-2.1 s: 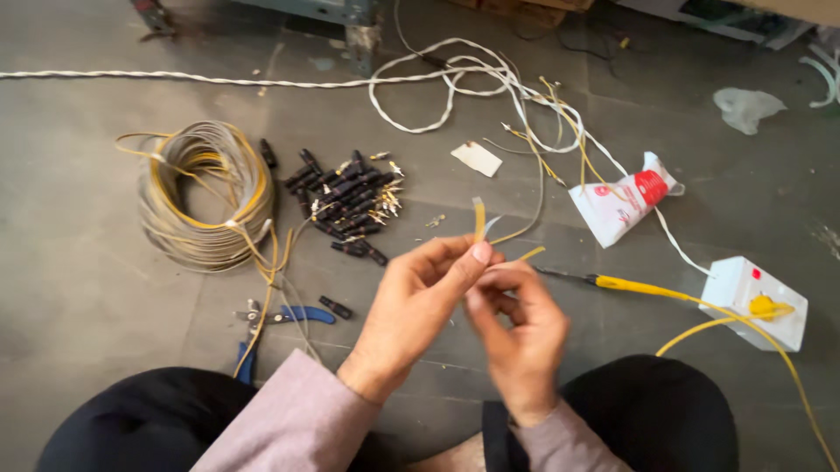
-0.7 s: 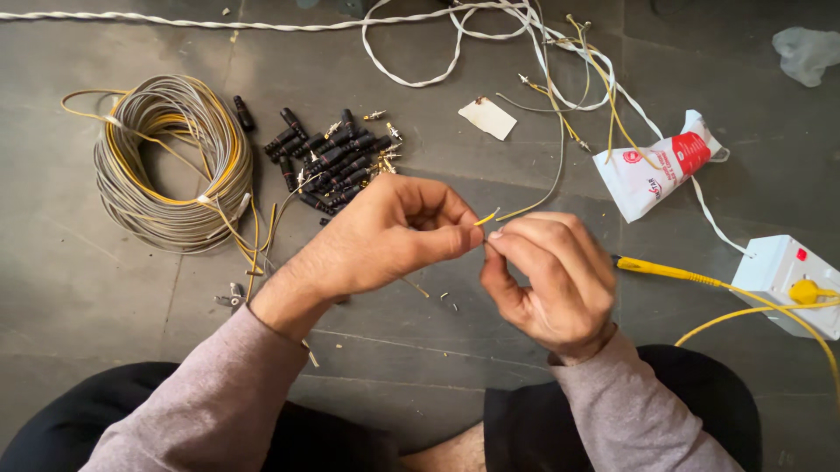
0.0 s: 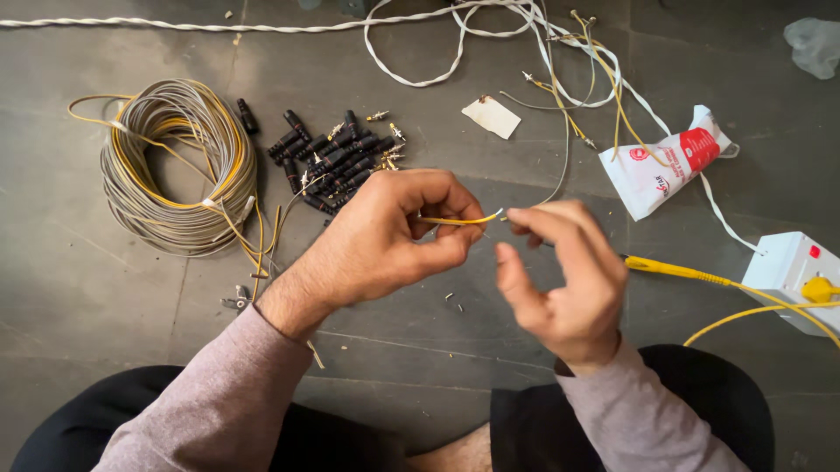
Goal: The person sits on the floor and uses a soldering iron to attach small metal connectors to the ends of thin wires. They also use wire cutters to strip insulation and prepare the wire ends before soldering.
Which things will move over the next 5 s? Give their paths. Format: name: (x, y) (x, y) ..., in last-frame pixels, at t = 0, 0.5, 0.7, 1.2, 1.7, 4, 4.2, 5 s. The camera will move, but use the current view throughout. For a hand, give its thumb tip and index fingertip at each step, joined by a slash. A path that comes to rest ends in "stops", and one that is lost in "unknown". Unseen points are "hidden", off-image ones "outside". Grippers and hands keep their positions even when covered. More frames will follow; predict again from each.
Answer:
blue-handled wire cutters: (240, 302) (240, 302) (240, 302) (240, 302) (240, 302) (479, 332) (491, 328) (521, 294)
thin yellow and grey twin wire: (467, 222) (468, 225) (467, 226) (465, 228) (390, 139) hidden hidden (484, 255)
left hand: (466, 242)/(471, 227) (463, 245)/(471, 230) (461, 247)/(471, 230) (464, 246)/(471, 232) (389, 164)/(382, 143) (180, 56)/(179, 58) (434, 189)/(440, 189) (503, 257)/(507, 247)
right hand: (506, 244)/(514, 223) (487, 248)/(492, 242) (502, 242)/(494, 250) (489, 242)/(502, 234) (413, 289)/(411, 299) (471, 342)/(475, 310) (493, 345)/(482, 310) (506, 327)/(503, 261)

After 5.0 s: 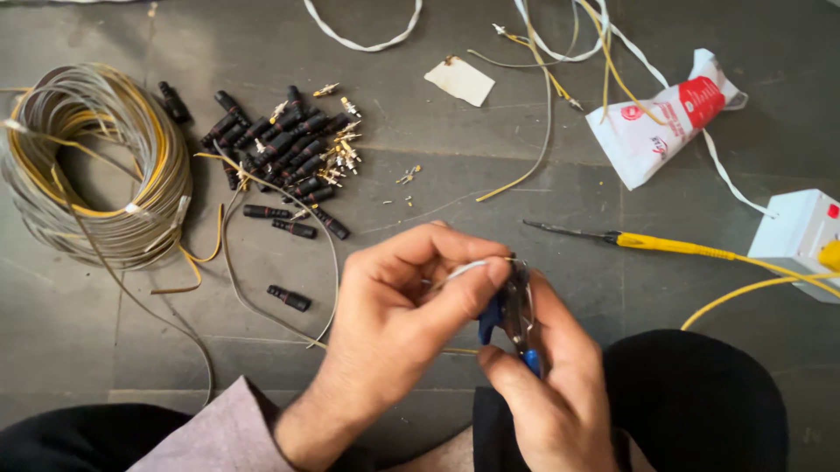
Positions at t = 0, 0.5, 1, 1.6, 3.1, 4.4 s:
blue-handled wire cutters: (512, 312) (651, 377) (608, 370) (581, 325) (515, 243) (510, 219)
thin yellow and grey twin wire: (467, 269) (502, 294) (514, 308) (490, 265) (455, 202) (449, 210)
left hand: (493, 275)/(499, 258) (536, 309)/(542, 302) (530, 334)/(544, 314) (503, 286)/(509, 270) (468, 219)/(467, 208) (460, 226)/(468, 210)
right hand: (491, 354)/(491, 267) (568, 319)/(619, 299) (570, 320)/(588, 309) (527, 296)/(550, 267) (490, 224)/(503, 203) (478, 218)/(477, 223)

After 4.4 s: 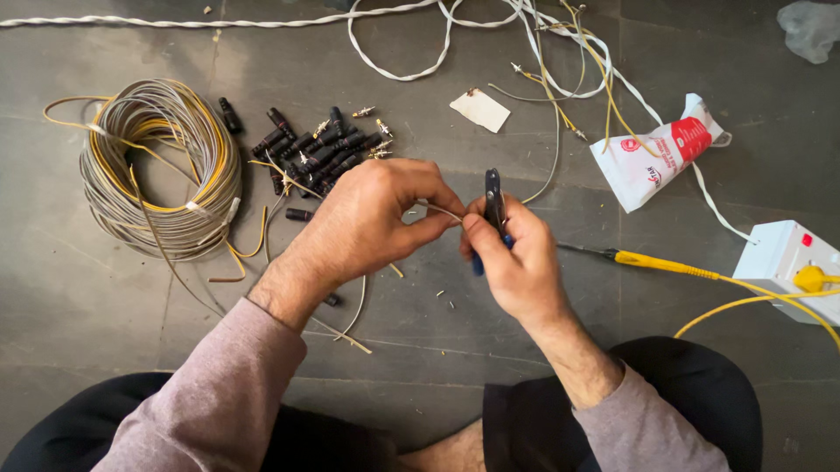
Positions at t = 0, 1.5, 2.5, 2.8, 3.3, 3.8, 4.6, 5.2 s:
thin yellow and grey twin wire: (442, 211) (450, 199) (449, 197) (448, 195) (450, 193) stops
left hand: (451, 222)/(457, 208) (470, 201)/(474, 183) stops
right hand: (468, 218)/(468, 223) (470, 238)/(456, 203) (470, 241)/(456, 214) (471, 241)/(457, 218) (472, 240)/(455, 212) (471, 240)/(455, 216) (472, 240)/(461, 229) (471, 239)/(455, 200)

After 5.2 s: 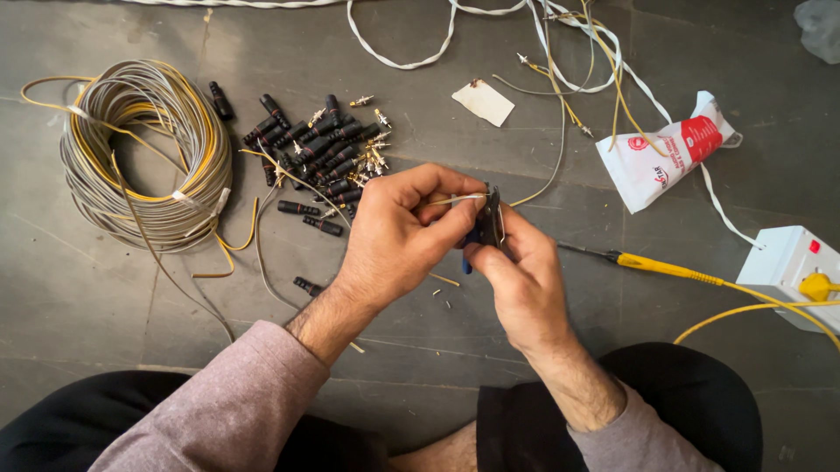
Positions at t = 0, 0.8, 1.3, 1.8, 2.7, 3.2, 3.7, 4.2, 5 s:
blue-handled wire cutters: (488, 224) (500, 221) (570, 231) (559, 245) (529, 229) (519, 244) (525, 253) (523, 231) (532, 242)
thin yellow and grey twin wire: (458, 199) (467, 188) (483, 200) (482, 206) (462, 210) (485, 212) (463, 212) stops
left hand: (473, 204)/(477, 191) (474, 194)/(486, 190) (483, 209)/(492, 210) (489, 219)/(494, 218) (466, 223)/(471, 209) (463, 223)/(470, 207) (465, 225)/(475, 207) (466, 220)/(465, 207) (465, 225)/(472, 210)
right hand: (474, 249)/(458, 206) (485, 247)/(474, 196) (524, 211)/(540, 195) (512, 221)/(529, 203) (499, 217)/(505, 215) (512, 211)/(502, 236) (493, 221)/(505, 205) (504, 217)/(493, 223) (498, 221)/(510, 204)

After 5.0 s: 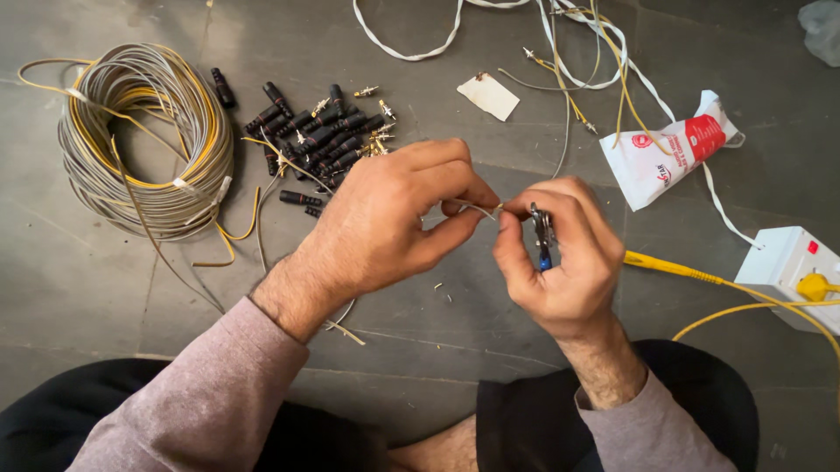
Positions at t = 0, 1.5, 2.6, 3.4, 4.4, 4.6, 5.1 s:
blue-handled wire cutters: (542, 236) (495, 220) (493, 222) (493, 222) (500, 219) stops
thin yellow and grey twin wire: (475, 207) (466, 200) (465, 202) (464, 199) (466, 195) (470, 193) (472, 188)
left hand: (475, 218)/(482, 202) (474, 205)/(482, 186) (472, 207)/(479, 189) (471, 205)/(480, 188) (472, 201)/(480, 185) (474, 201)/(482, 180) (473, 195)/(484, 175)
right hand: (507, 215)/(520, 198) (478, 238)/(463, 210) (478, 233)/(462, 218) (477, 234)/(463, 225) (478, 228)/(468, 231) (481, 224)/(469, 222) (482, 220)/(468, 218)

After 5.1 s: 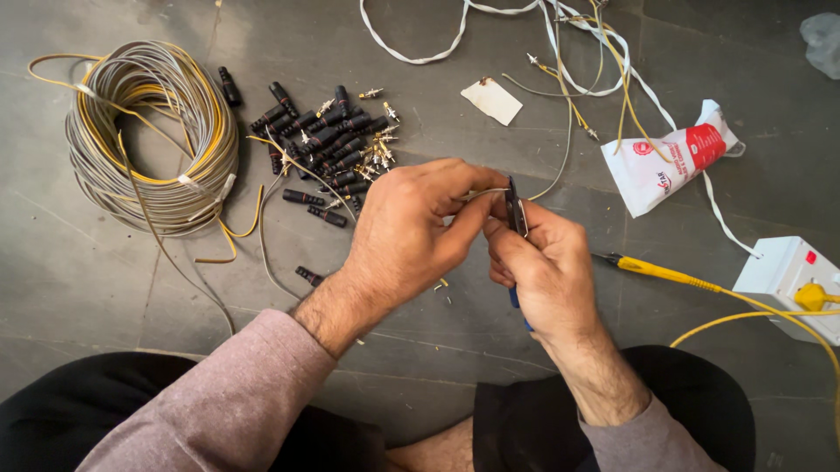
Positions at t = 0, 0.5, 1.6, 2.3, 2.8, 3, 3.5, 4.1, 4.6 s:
left hand: (487, 198)/(499, 179) (498, 203)/(503, 182) (502, 210)/(511, 193) (500, 213)/(508, 196) (497, 210)/(505, 195) stops
right hand: (493, 223)/(480, 221) (500, 225)/(483, 203) (516, 207)/(534, 154) (513, 208)/(527, 161) (515, 209)/(523, 166) stops

